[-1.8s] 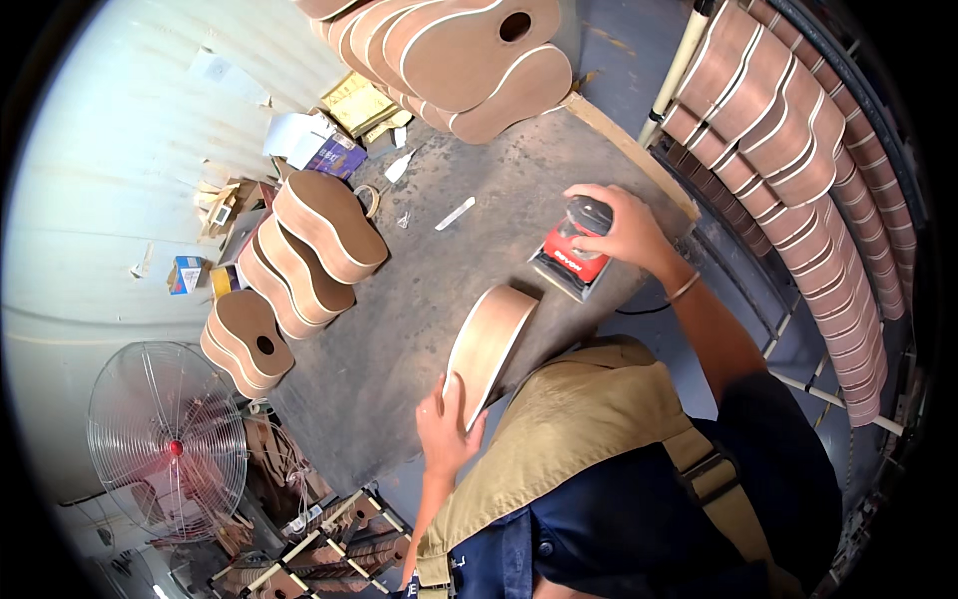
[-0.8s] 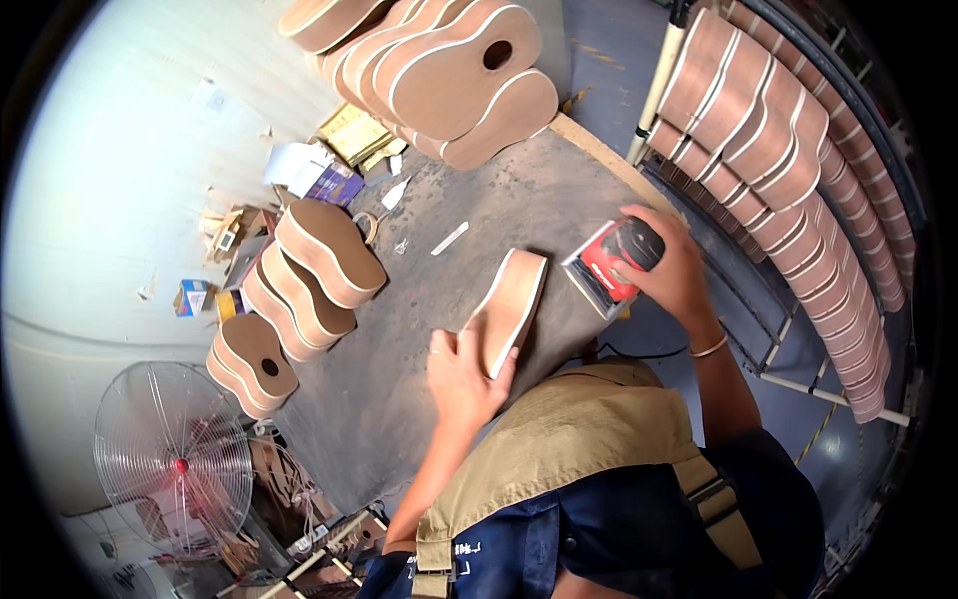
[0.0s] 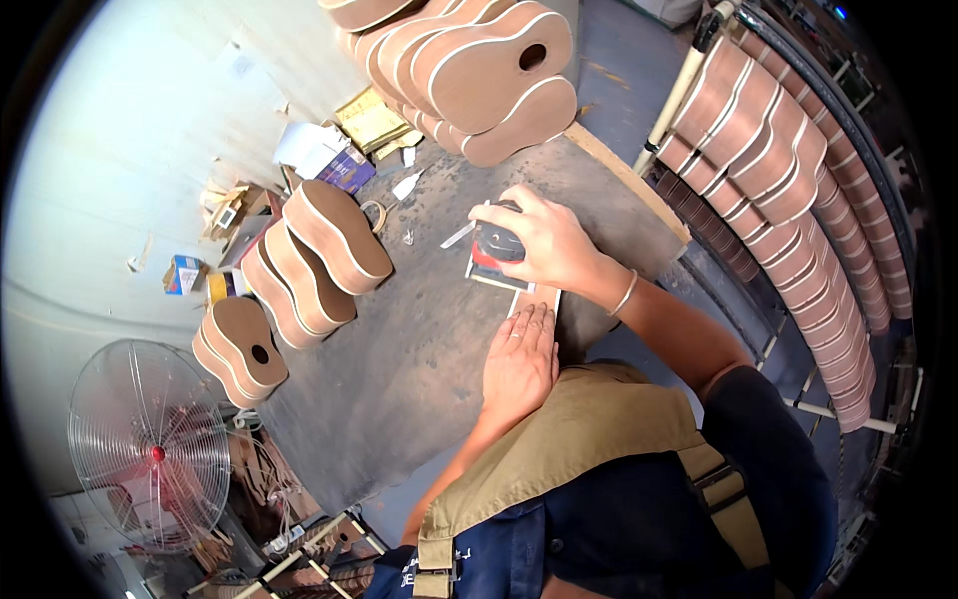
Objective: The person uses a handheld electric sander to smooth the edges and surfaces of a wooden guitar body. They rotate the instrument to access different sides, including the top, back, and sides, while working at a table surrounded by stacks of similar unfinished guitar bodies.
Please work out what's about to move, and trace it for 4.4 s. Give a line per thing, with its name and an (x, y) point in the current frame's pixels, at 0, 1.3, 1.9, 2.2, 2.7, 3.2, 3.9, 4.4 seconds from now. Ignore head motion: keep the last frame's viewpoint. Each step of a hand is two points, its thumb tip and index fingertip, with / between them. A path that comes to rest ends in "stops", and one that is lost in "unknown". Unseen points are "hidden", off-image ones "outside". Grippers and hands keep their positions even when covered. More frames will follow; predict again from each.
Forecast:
red and black electric sander: (497, 247) (523, 253) (528, 250) (543, 217) (519, 260) (517, 267) (509, 277) (518, 266)
wooden guitar body: (534, 311) (527, 314) (529, 309) (531, 298) (525, 319) (519, 324) (516, 331) (519, 323)
left hand: (548, 345)/(547, 311) (550, 347)/(550, 317) (546, 347)/(548, 316) (545, 348)/(548, 324) (548, 349)/(549, 332) (543, 350)/(545, 341) (544, 354)/(541, 352) (543, 353)/(539, 352)
right hand: (504, 258)/(476, 215) (527, 278)/(503, 226) (528, 275)/(505, 226) (547, 242)/(528, 191) (518, 273)/(501, 226) (510, 284)/(496, 238) (502, 292)/(489, 245) (514, 285)/(500, 243)

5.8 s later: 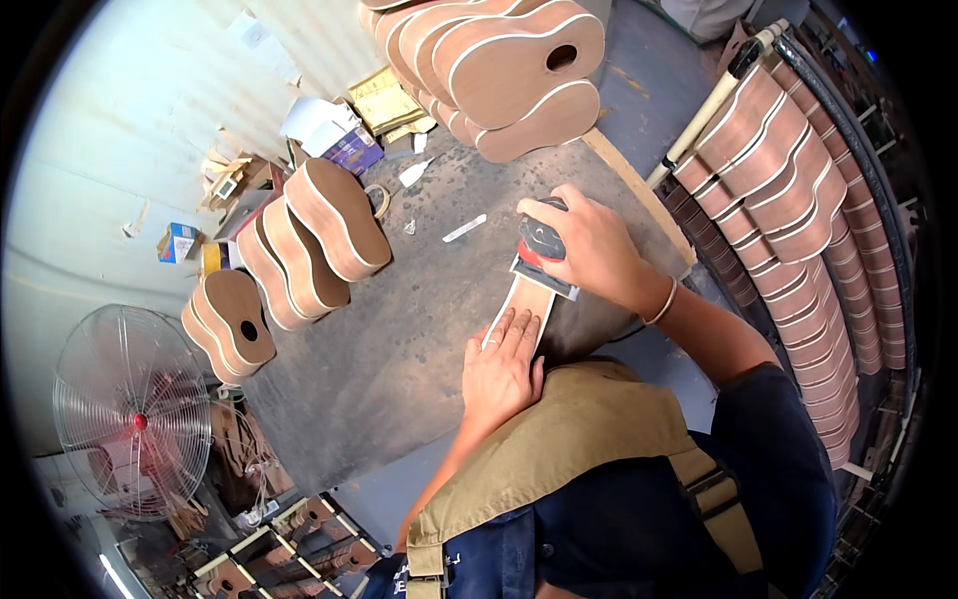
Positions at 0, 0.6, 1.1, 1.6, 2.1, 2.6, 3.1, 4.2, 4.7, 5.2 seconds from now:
red and black electric sander: (543, 244) (531, 261) (530, 242) (502, 259) (505, 213) (535, 204) (541, 220) (539, 242) (548, 239) (648, 259)
left hand: (535, 361)/(534, 319) (536, 363)/(535, 319) (540, 360)/(535, 320) (541, 362)/(535, 323) (545, 361)/(537, 322) (537, 358)/(534, 329) (537, 356)/(538, 340) (529, 363)/(538, 342) (528, 357)/(534, 329) (540, 311)/(505, 264)
right hand: (544, 258)/(523, 210) (529, 271)/(509, 223) (526, 239)/(508, 197) (498, 262)/(472, 213) (498, 224)/(482, 178) (524, 211)/(511, 172) (536, 226)/(522, 185) (533, 234)/(513, 193) (552, 223)/(536, 201) (661, 255)/(660, 213)

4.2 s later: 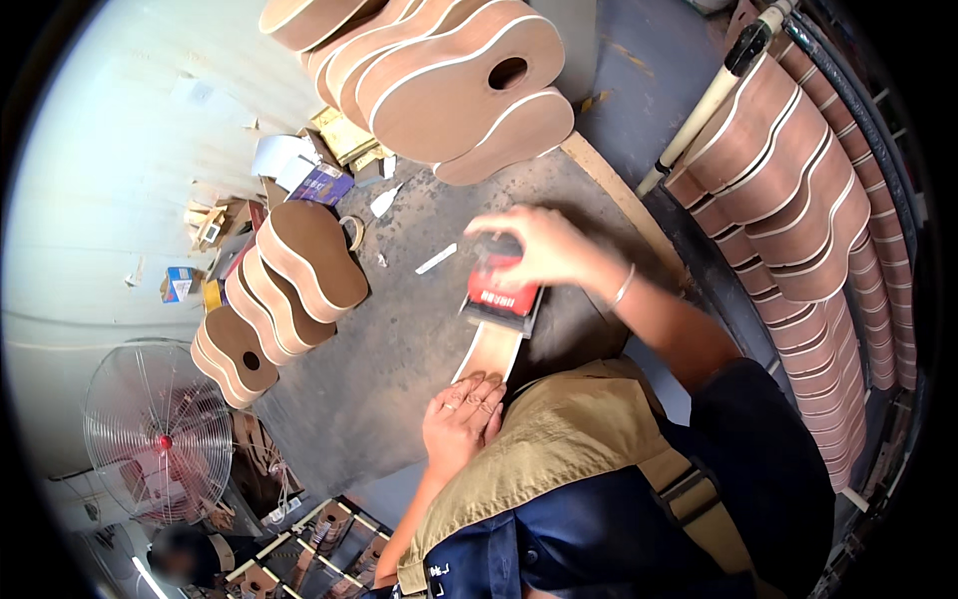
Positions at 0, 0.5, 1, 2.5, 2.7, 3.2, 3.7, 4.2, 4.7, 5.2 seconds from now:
red and black electric sander: (501, 283) (523, 268) (625, 298) (434, 445) (444, 441) (424, 438) (422, 440) (437, 445) (427, 460) (423, 432)
wooden guitar body: (489, 356) (494, 340) (487, 368) (422, 407) (421, 406) (421, 411) (414, 412) (412, 406) (411, 405) (405, 412)
left hand: (494, 405)/(501, 387) (493, 398)/(499, 372) (510, 347)/(476, 298) (440, 427)/(419, 380) (434, 427)/(413, 384) (446, 429)/(426, 381) (433, 433)/(412, 388) (414, 433)/(393, 388) (418, 433)/(395, 387) (409, 438)/(386, 395)
right hand: (495, 275)/(472, 232) (525, 252)/(511, 224) (639, 295)/(642, 244) (459, 452)/(408, 421) (457, 453)/(415, 415) (448, 449)/(397, 410) (447, 444)/(397, 411) (459, 453)/(414, 421) (442, 470)/(401, 438) (436, 443)/(400, 407)

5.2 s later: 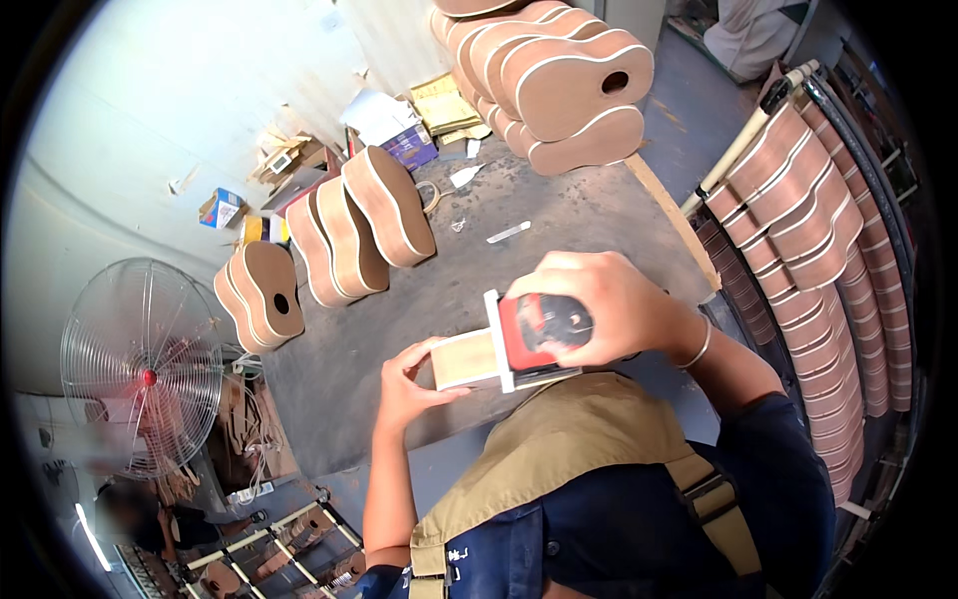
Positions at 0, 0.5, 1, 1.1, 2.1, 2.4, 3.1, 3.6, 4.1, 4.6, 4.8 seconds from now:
red and black electric sander: (539, 332) (535, 343) (500, 359) (518, 347) (509, 329) (506, 355) (513, 363) (511, 360) (493, 361) (505, 353) (487, 366)
wooden guitar body: (469, 361) (455, 369) (452, 367) (458, 368) (462, 365) (448, 371) (433, 374) (446, 372) (447, 379) (436, 385) (436, 387)
left hand: (468, 390)/(451, 341) (449, 398)/(432, 352) (457, 394)/(437, 348) (452, 396)/(433, 350) (457, 395)/(437, 350) (447, 398)/(430, 354) (419, 406)/(401, 363) (461, 396)/(423, 359) (465, 402)/(421, 364) (439, 413)/(391, 379) (449, 413)/(397, 378)
right hand: (548, 348)/(523, 302) (552, 361)/(525, 319) (514, 372)/(480, 334) (536, 360)/(503, 323) (517, 343)/(488, 302) (522, 371)/(493, 331) (529, 377)/(511, 339) (527, 371)/(505, 342) (511, 377)/(485, 343) (523, 364)/(489, 335) (507, 376)/(471, 348)

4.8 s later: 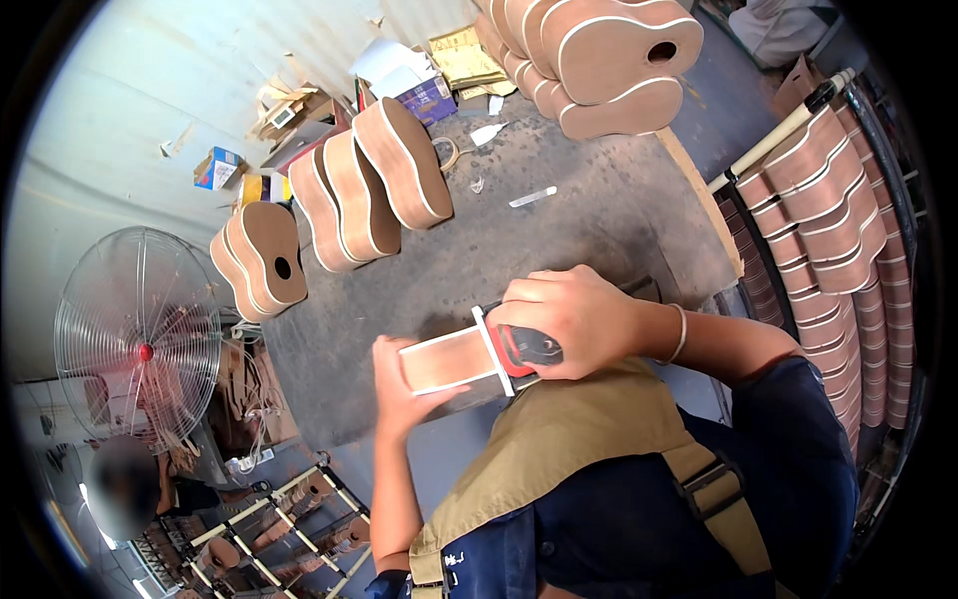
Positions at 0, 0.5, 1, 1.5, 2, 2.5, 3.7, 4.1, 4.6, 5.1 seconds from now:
red and black electric sander: (516, 346) (515, 341) (591, 303) (487, 245) (490, 217) (483, 240) (514, 244) (537, 214) (496, 216) (529, 230)
wooden guitar body: (452, 361) (437, 366) (465, 344) (506, 320) (503, 319) (503, 319) (503, 321) (509, 308) (503, 319) (491, 339)
left hand: (465, 390)/(411, 351) (430, 395)/(381, 361) (441, 397)/(394, 349) (510, 359)/(492, 330) (508, 361)/(489, 334) (511, 355)/(490, 325) (518, 348)/(497, 318) (515, 352)/(492, 323) (507, 364)/(484, 333) (495, 391)/(467, 363)
right hand: (536, 357)/(501, 326) (531, 357)/(508, 323) (596, 295)/(602, 262) (483, 237)/(482, 180) (485, 211)/(483, 160) (474, 232)/(470, 184) (502, 253)/(500, 200) (528, 217)/(522, 171) (482, 208)/(479, 161) (518, 221)/(518, 182)

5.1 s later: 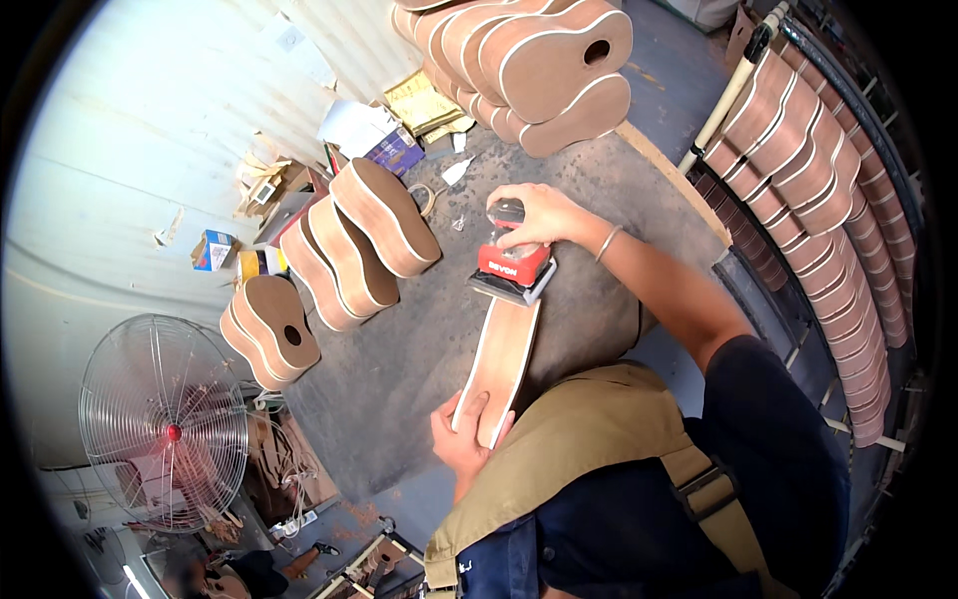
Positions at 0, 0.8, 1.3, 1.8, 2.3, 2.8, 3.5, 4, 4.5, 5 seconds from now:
red and black electric sander: (512, 255) (516, 264) (522, 266) (525, 264) (498, 273) (495, 260) (535, 263) (527, 295) (576, 292) (657, 275)
wooden guitar body: (498, 364) (496, 374) (497, 373) (495, 372) (510, 344) (513, 332) (499, 363) (489, 399) (485, 379) (530, 330)
left hand: (512, 412)/(481, 391) (507, 424)/(474, 405) (502, 424)/(473, 404) (499, 424)/(473, 403) (520, 377)/(496, 353) (522, 371)/(498, 348) (504, 411)/(476, 390) (487, 457)/(454, 436) (497, 403)/(439, 361) (500, 366)/(472, 312)
right hand: (499, 248)/(492, 212) (511, 260)/(502, 224) (518, 259)/(507, 221) (521, 258)/(510, 223) (489, 269)/(474, 222) (485, 254)/(470, 207) (530, 259)/(516, 214) (527, 282)/(516, 251) (585, 287)/(577, 244) (665, 275)/(672, 231)

